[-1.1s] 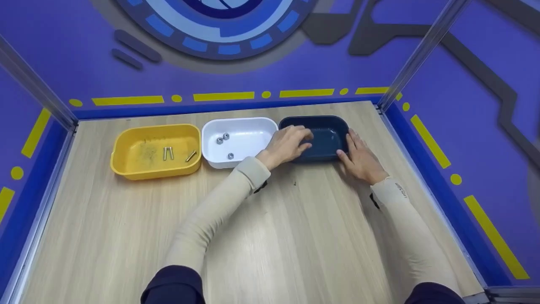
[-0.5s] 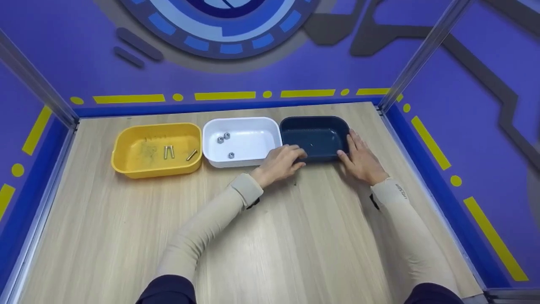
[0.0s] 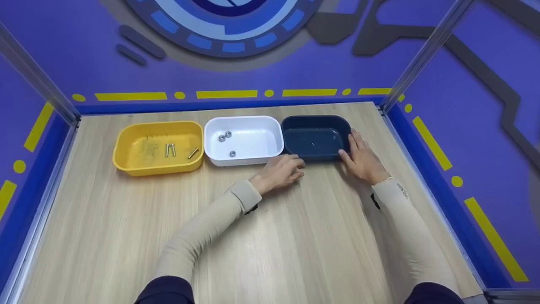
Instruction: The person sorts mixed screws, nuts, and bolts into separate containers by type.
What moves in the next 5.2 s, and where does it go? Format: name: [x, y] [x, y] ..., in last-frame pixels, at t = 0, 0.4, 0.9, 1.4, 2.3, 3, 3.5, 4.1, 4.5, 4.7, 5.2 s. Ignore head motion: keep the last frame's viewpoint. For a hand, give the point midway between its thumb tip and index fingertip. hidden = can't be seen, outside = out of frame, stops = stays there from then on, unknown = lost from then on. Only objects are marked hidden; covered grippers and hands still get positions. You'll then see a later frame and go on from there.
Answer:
tiny dark screw: [298, 183] [298, 183] [298, 184] [298, 184] [298, 175] [307, 166] [313, 154] [316, 132] [317, 121] hidden hidden
left hand: [307, 174] [303, 184] [301, 188] [301, 186] [300, 178] [309, 169] [316, 159] [319, 136] [320, 125] [316, 121] [316, 121]

